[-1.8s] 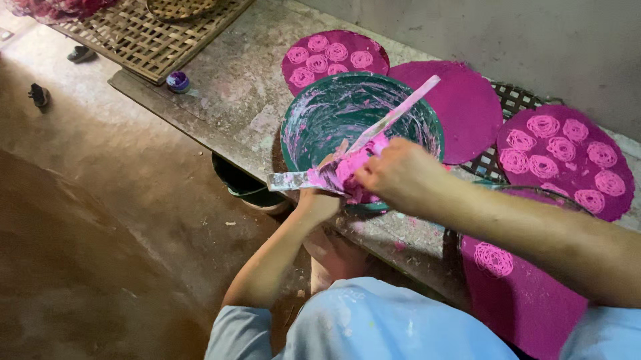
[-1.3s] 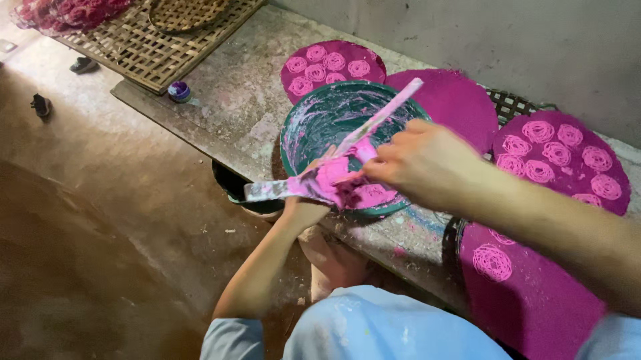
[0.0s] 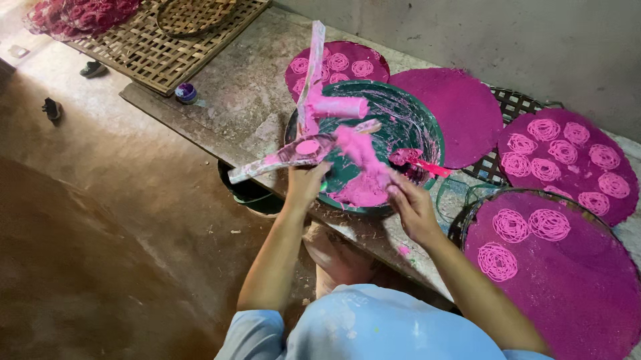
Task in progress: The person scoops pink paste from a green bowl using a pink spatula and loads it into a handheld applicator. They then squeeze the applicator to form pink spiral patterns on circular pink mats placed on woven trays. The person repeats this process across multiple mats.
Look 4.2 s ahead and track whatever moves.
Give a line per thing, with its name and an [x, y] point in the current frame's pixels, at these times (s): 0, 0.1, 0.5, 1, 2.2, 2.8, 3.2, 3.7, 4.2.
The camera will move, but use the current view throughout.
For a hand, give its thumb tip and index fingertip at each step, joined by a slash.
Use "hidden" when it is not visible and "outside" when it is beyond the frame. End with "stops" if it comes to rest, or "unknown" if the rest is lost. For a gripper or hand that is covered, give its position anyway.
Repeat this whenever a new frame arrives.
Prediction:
wooden press barrel with green nozzle: [303, 152] [306, 149] [298, 151] [443, 240] outside [571, 321] [538, 287] [528, 273] [513, 266]
wooden press plunger: [316, 98] [316, 95] [308, 86] [631, 249] outside outside [593, 280] [580, 276] [560, 270]
paste-covered pink spatula: [366, 158] [359, 160] [379, 185] hidden [400, 209] stops
round pink mat: [551, 275] [551, 275] [551, 275] [551, 275] [535, 277] [575, 279] stops
round woven bamboo tray: [546, 270] [546, 270] [546, 270] hidden [542, 273] [569, 277] stops
left hand: [324, 163]/[319, 144] [326, 161]/[326, 150] [321, 169]/[321, 160] [449, 270]/[464, 244] [461, 229]/[464, 212] [540, 237]/[588, 211] [514, 206]/[537, 189] [498, 194]/[519, 187] [499, 192]/[517, 186]
right hand: [386, 193]/[378, 179] [384, 190]/[379, 175] [390, 178]/[388, 158] [614, 273]/[616, 204] outside outside [634, 335]/[597, 346] [614, 325]/[589, 343] [585, 316]/[554, 320]

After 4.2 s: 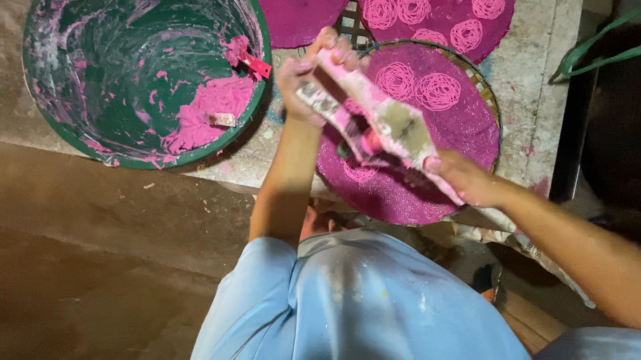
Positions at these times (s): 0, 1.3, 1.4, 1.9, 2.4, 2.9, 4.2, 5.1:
wooden press barrel with green nozzle: [359, 142] [417, 191] [420, 178] [433, 168] [426, 143] [429, 137] [450, 170] [471, 138]
wooden press plunger: [401, 130] [459, 179] [461, 169] [491, 154] [463, 123] [463, 116] [485, 160] [509, 127]
left hand: [306, 62]/[327, 45] [370, 102]/[383, 102] [374, 98]/[389, 96] [387, 84]/[428, 56] [378, 57]/[389, 59] [377, 53]/[387, 55] [420, 82]/[425, 89] [436, 35]/[446, 43]
right hand: [434, 163]/[417, 171] [489, 212]/[468, 224] [488, 204]/[469, 208] [520, 189]/[489, 191] [491, 150]/[473, 169] [490, 146]/[476, 164] [508, 194]/[490, 190] [528, 160]/[512, 164]

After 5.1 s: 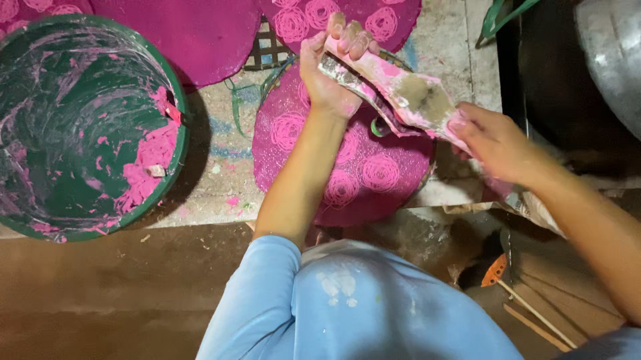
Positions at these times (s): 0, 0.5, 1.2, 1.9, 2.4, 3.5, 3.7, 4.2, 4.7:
wooden press barrel with green nozzle: [391, 120] [391, 105] [352, 93] [100, 349] outside [78, 182] [60, 176] [32, 190] [16, 185]
wooden press plunger: [421, 100] [412, 86] [379, 81] outside [69, 246] [31, 116] [5, 111] [8, 117] outside
paste-covered pink spatula: [154, 171] [154, 171] [154, 171] [154, 171] hidden [161, 141] [155, 148] [22, 148] outside
left hand: [319, 34]/[331, 38] [327, 30]/[335, 39] [267, 7]/[303, 6] [167, 283]/[210, 227] outside [96, 162]/[86, 157] [82, 156]/[72, 151] [51, 168]/outside [42, 166]/[18, 151]
right hand: [454, 126]/[445, 133] [444, 111]/[445, 108] [405, 108]/[403, 100] [216, 325]/[230, 269] [125, 204]/[114, 169] [181, 140]/[185, 136] [168, 149]/[179, 147] [59, 133]/[80, 125] [83, 138]/[56, 123]

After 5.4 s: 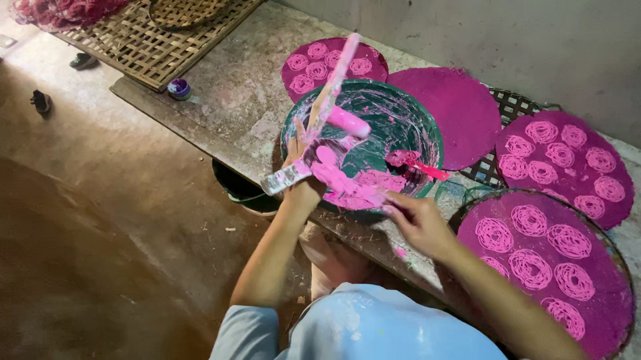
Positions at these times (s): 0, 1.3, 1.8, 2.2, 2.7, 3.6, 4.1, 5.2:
wooden press barrel with green nozzle: [320, 162] [300, 177] [285, 155] [319, 171] [493, 297] outside [639, 358] [608, 320]
wooden press plunger: [327, 105] [309, 116] [297, 101] [348, 105] outside outside outside outside
paste-covered pink spatula: [351, 188] [342, 171] [353, 187] [401, 199] stops
left hand: [332, 152]/[310, 120] [318, 176]/[311, 164] [303, 149]/[293, 126] [336, 196]/[337, 182] [501, 325]/[507, 312] outside [620, 255]/outside [611, 199]/[630, 197]
right hand: [389, 208]/[384, 193] [375, 197]/[370, 178] [390, 202]/[386, 184] [436, 176]/[425, 133] outside outside outside outside

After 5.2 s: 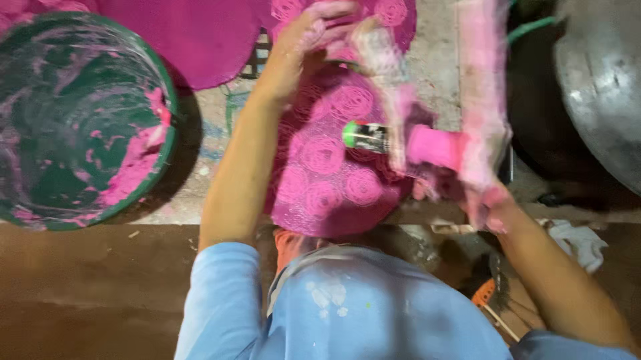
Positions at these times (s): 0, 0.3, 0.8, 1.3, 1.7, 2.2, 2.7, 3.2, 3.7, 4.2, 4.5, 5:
wooden press barrel with green nozzle: [396, 140] [508, 170] [538, 210] [534, 171] [539, 182] [352, 189] [302, 173] [290, 166] [278, 157] [280, 132] [283, 132] [283, 126]
wooden press plunger: [479, 140] [558, 228] [568, 270] [572, 229] [576, 239] [407, 162] [331, 147] [318, 146] [306, 138] [305, 104] [305, 107] [302, 100]
round pink mat: [195, 35] [178, 4] [175, 6] [315, 86] [327, 146] stops
left hand: [310, 26]/[335, 12] [245, 43]/[225, 24] [197, 14]/[195, 15] [336, 157]/[354, 141] [358, 212]/[374, 194] [278, 128]/[326, 91] [206, 126]/[231, 103] [207, 106]/[229, 102] [191, 98]/[218, 90] [166, 65]/[185, 60] [189, 72]/[206, 76] [189, 69]/[205, 72]
right hand: [479, 167]/[445, 160] [518, 231]/[478, 196] [547, 306]/[504, 236] [553, 263]/[498, 198] [561, 269]/[507, 203] [438, 202]/[402, 193] [383, 167]/[392, 191] [363, 168]/[371, 191] [352, 158]/[353, 169] [360, 123]/[378, 141] [345, 120]/[359, 137] [340, 110]/[358, 126]

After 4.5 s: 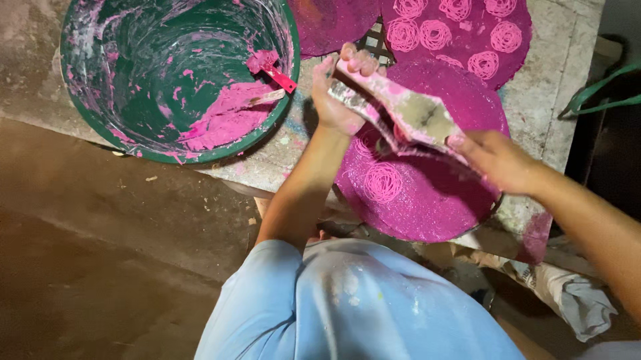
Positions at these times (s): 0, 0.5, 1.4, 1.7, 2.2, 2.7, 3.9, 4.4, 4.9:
wooden press barrel with green nozzle: [389, 135] [388, 129] [392, 95] [405, 81] [401, 80] [434, 71] [425, 59] [305, 153] [63, 343]
wooden press plunger: [421, 117] [418, 110] [420, 79] [434, 62] [426, 64] [470, 56] [452, 53] [233, 113] [163, 340]
left hand: [326, 53]/[342, 61] [324, 49]/[340, 56] [342, 5]/[358, 14] outside/[364, 6] outside/[362, 5] outside outside [223, 95]/[281, 126] [144, 359]/[203, 315]
right hand: [451, 140]/[449, 159] [448, 129]/[451, 147] [450, 107]/[446, 117] [460, 91]/[459, 104] [450, 89]/[449, 98] [499, 88]/[480, 101] [470, 78]/[471, 82] [377, 148]/[378, 50] [225, 295]/[250, 257]

